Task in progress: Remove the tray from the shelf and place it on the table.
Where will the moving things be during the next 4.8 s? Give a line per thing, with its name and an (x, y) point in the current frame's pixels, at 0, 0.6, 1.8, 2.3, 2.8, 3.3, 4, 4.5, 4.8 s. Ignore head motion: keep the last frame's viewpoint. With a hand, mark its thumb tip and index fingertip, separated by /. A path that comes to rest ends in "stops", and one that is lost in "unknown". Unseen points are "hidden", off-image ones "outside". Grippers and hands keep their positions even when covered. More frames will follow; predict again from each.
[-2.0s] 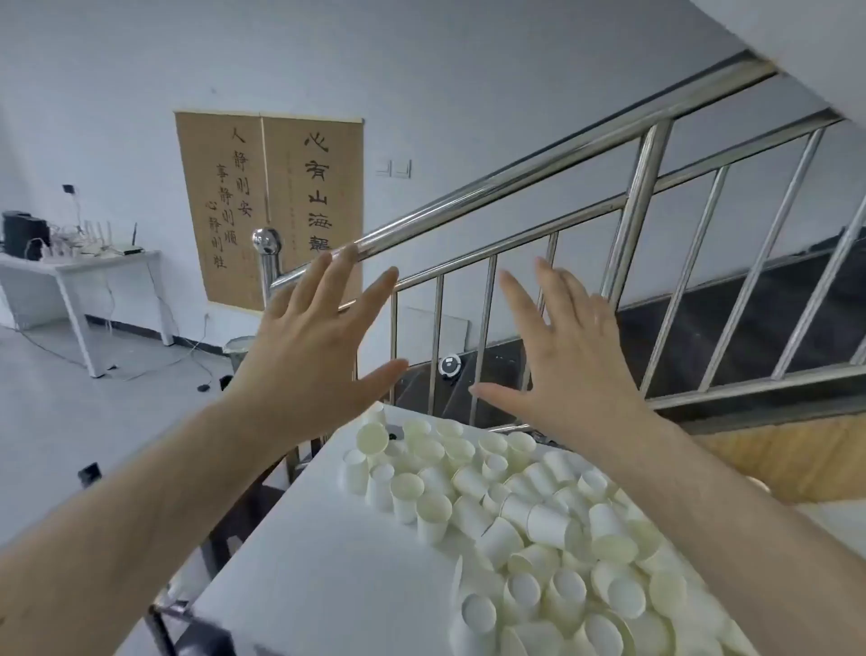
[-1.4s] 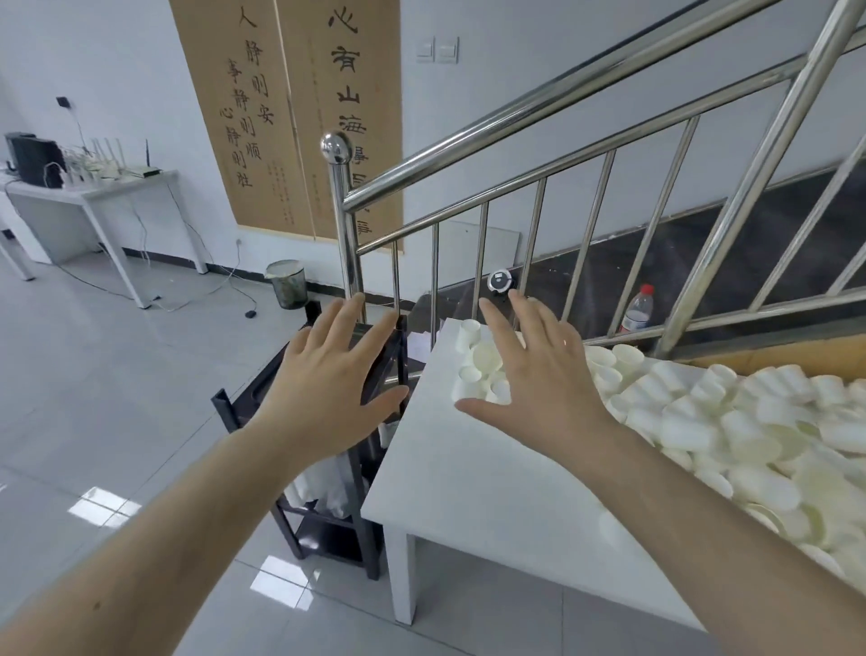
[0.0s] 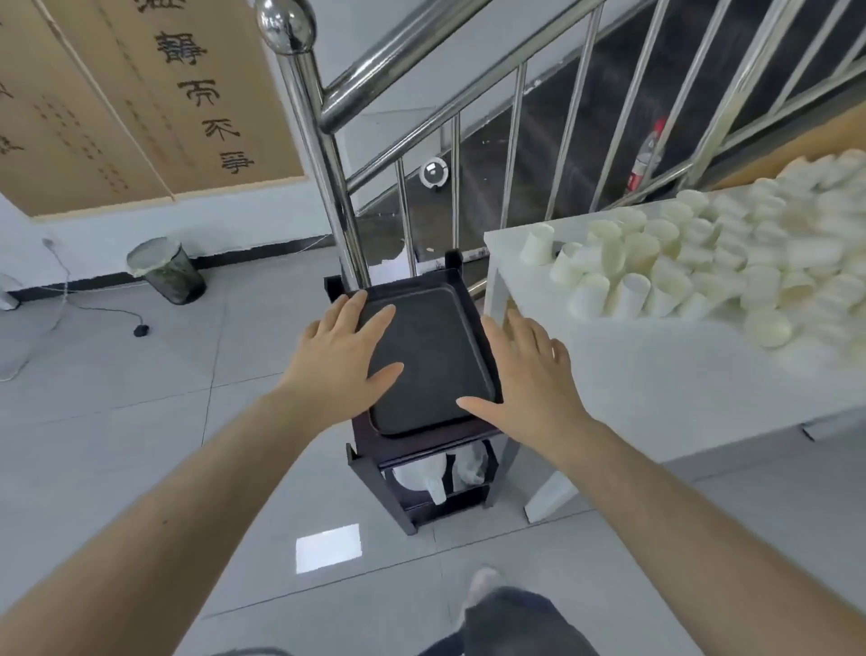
black tray: (425, 358) (425, 358) (416, 358) (413, 360) (445, 363) (523, 420) (641, 414) (670, 382) (675, 388)
left hand: (400, 357)/(390, 297) (401, 317)/(404, 275) (403, 312)/(415, 293) (390, 302)/(399, 294) (399, 293)/(407, 292) (440, 352)/(445, 351) (541, 372)/(557, 363) (582, 364)/(587, 350) (600, 388)/(597, 369)
right hand: (457, 393)/(488, 311) (432, 350)/(477, 300) (428, 404)/(464, 397) (431, 418)/(475, 398) (493, 428)/(533, 397) (630, 473)/(650, 441) (750, 414)/(766, 393) (762, 359)/(767, 341) (754, 357)/(748, 340)

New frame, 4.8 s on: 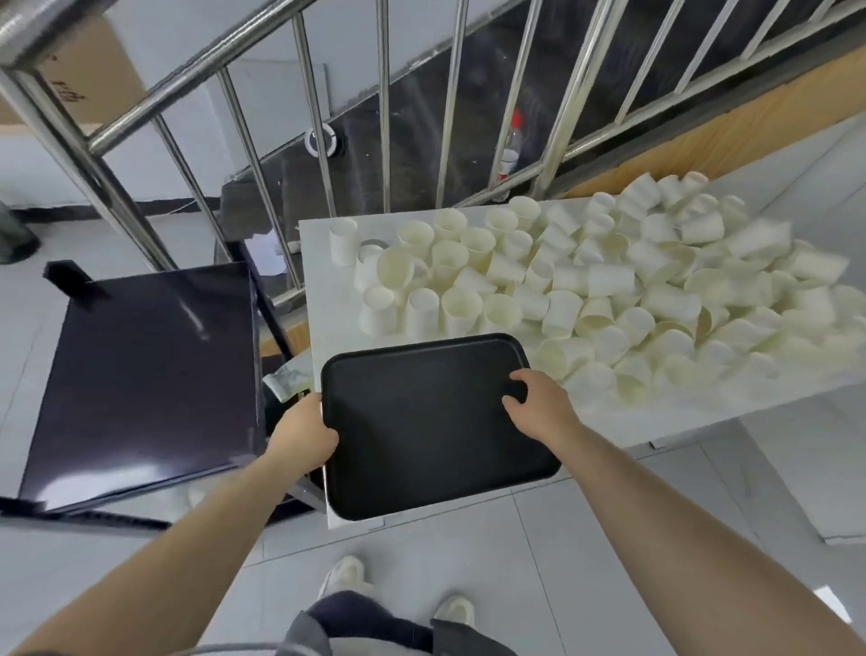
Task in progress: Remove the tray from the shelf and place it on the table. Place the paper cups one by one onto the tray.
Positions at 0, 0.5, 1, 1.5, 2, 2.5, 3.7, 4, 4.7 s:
white paper cup: (394, 268) (394, 268) (394, 268) (394, 268) (394, 268) (389, 278) (412, 333) (379, 333) (369, 344)
left hand: (320, 433)/(335, 406) (329, 449)/(339, 432) (343, 445)/(351, 431) (365, 424)/(343, 387) (368, 344)/(345, 303) (350, 324)/(330, 285) (421, 352)/(396, 294) (399, 341)/(368, 298) (382, 352)/(362, 310)
right hand: (506, 396)/(512, 373) (490, 400)/(494, 380) (489, 395)/(492, 376) (490, 385)/(493, 360) (441, 331)/(433, 282) (410, 288)/(373, 244) (407, 342)/(407, 301) (428, 323)/(420, 293) (451, 317)/(440, 286)

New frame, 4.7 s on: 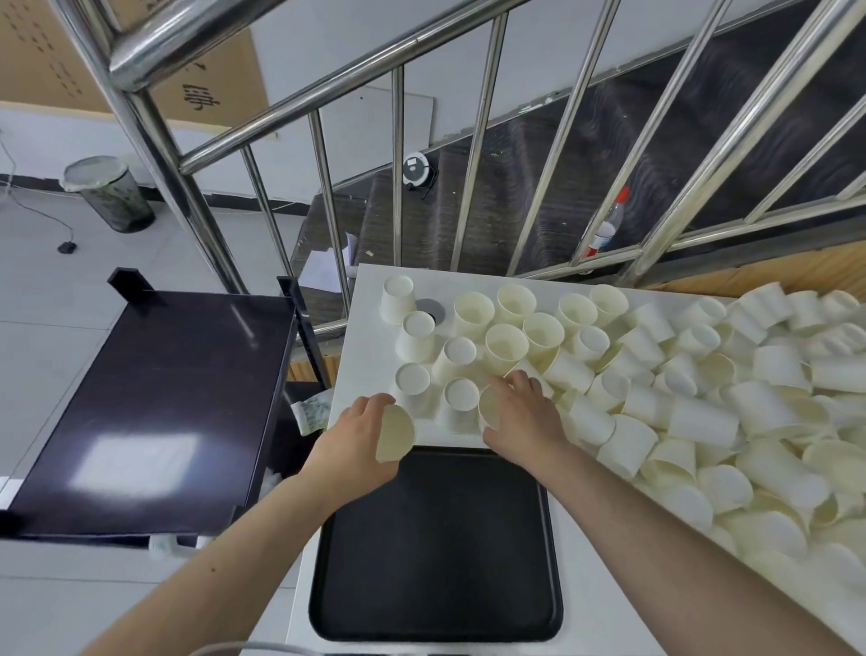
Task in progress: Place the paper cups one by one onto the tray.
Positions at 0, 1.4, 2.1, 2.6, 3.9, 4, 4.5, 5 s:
white paper cup: (390, 433) (372, 461) stops
white paper cup: (498, 407) (422, 465) stops
white paper cup: (459, 403) (459, 403) (459, 403) (459, 403) (459, 398) (458, 397) (464, 382) (450, 374)
left hand: (398, 452)/(390, 395) (381, 488)/(385, 416) (415, 396)/(420, 354) (417, 379)/(419, 343) (399, 408)/(402, 356) (398, 410)/(402, 358) (428, 408)/(409, 344) (450, 398)/(442, 336)
right hand: (491, 425)/(489, 381) (417, 494)/(420, 421) (487, 437)/(482, 383) (477, 412)/(478, 376) (467, 410)/(462, 370) (462, 412)/(460, 371) (466, 369)/(478, 349) (483, 350)/(482, 353)

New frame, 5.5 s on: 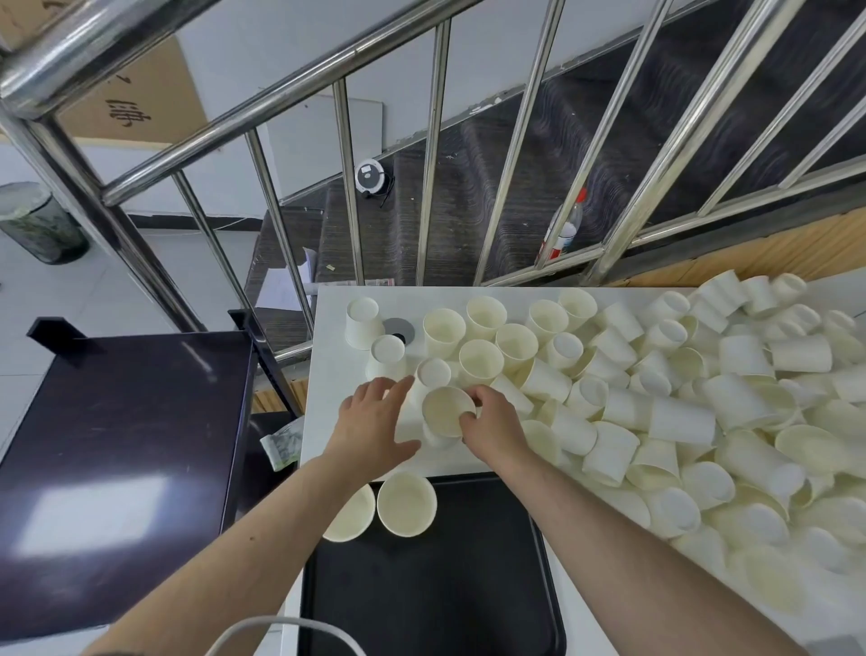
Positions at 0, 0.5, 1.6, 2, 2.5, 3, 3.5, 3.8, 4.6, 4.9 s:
white paper cup: (380, 422) (381, 422) (470, 483) (465, 494) stops
white paper cup: (447, 414) (446, 420) (513, 495) stops
white paper cup: (430, 379) (430, 379) (430, 379) (430, 379) (430, 379) (425, 387) (409, 390) (405, 395) (353, 421) (362, 420)
white paper cup: (387, 358) (387, 358) (387, 358) (387, 358) (387, 358) (387, 358) (387, 358) (387, 358) (386, 365) (404, 374)
left hand: (422, 435)/(411, 369) (381, 442)/(384, 386) (486, 503)/(483, 436) (473, 524)/(480, 453) (450, 462)/(437, 413) (383, 424)/(373, 381) (400, 423)/(369, 366) (412, 414)/(387, 358) (355, 441)/(361, 379) (370, 442)/(368, 377)
right hand: (468, 413)/(457, 397) (451, 427)/(462, 391) (507, 518)/(495, 450) (500, 519)/(490, 454) (495, 460)/(486, 411) (443, 391)/(424, 362) (423, 371)/(423, 367) (430, 378)/(420, 384) (389, 373)/(376, 339) (403, 364)/(406, 339)

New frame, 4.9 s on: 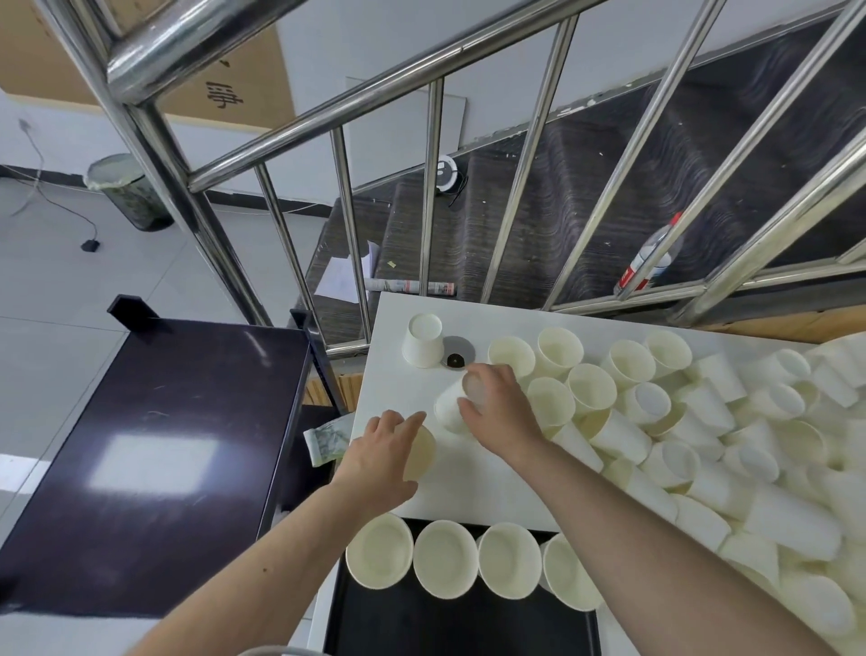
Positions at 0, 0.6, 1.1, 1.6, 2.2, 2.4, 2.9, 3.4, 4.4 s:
white paper cup: (413, 453) (403, 450) (396, 447) (418, 454) (432, 443) (436, 449) (401, 567) (391, 621) (387, 591)
white paper cup: (461, 403) (479, 426) (485, 446) (492, 449) (501, 441) (505, 442) (482, 530) (457, 608) (444, 589)
left hand: (417, 478)/(424, 405) (490, 465)/(466, 397) (486, 482)/(475, 404) (426, 475)/(433, 411) (435, 468)/(443, 402) (446, 473)/(445, 397) (427, 630)/(409, 514) outside/(399, 596) outside/(401, 571)
right hand: (463, 395)/(469, 367) (514, 407)/(499, 412) (514, 445)/(502, 427) (505, 450)/(512, 420) (497, 473)/(492, 410) (500, 482)/(498, 412) (478, 636)/(472, 529) outside/(444, 598) outside/(432, 580)

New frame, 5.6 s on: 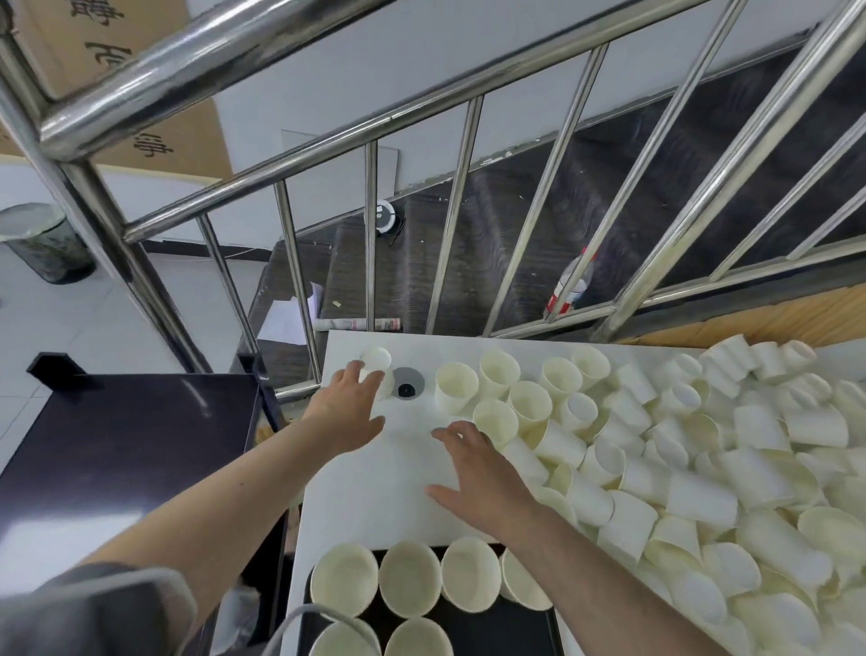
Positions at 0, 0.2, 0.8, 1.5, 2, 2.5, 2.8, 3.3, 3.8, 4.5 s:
white paper cup: (376, 371) (376, 371) (393, 386) (407, 455) (396, 453) (399, 450) (404, 445) (455, 474) (503, 617) (488, 639)
white paper cup: (494, 422) (494, 422) (494, 422) (494, 422) (494, 419) (481, 421) (472, 427) (523, 451) (562, 562) (528, 631)
left hand: (383, 413)/(379, 365) (376, 386)/(383, 340) (392, 385)/(388, 351) (422, 491)/(408, 411) (396, 475)/(400, 419) (394, 471)/(402, 414) (400, 465)/(408, 408) (480, 507)/(456, 427) outside/(515, 569) outside/(505, 591)
right hand: (426, 480)/(432, 422) (427, 458)/(434, 409) (446, 449)/(459, 414) (427, 480)/(413, 477) (483, 450)/(484, 412) (479, 439)/(479, 403) (470, 448)/(472, 391) (526, 492)/(530, 414) (582, 645)/(563, 544) outside/(526, 596)

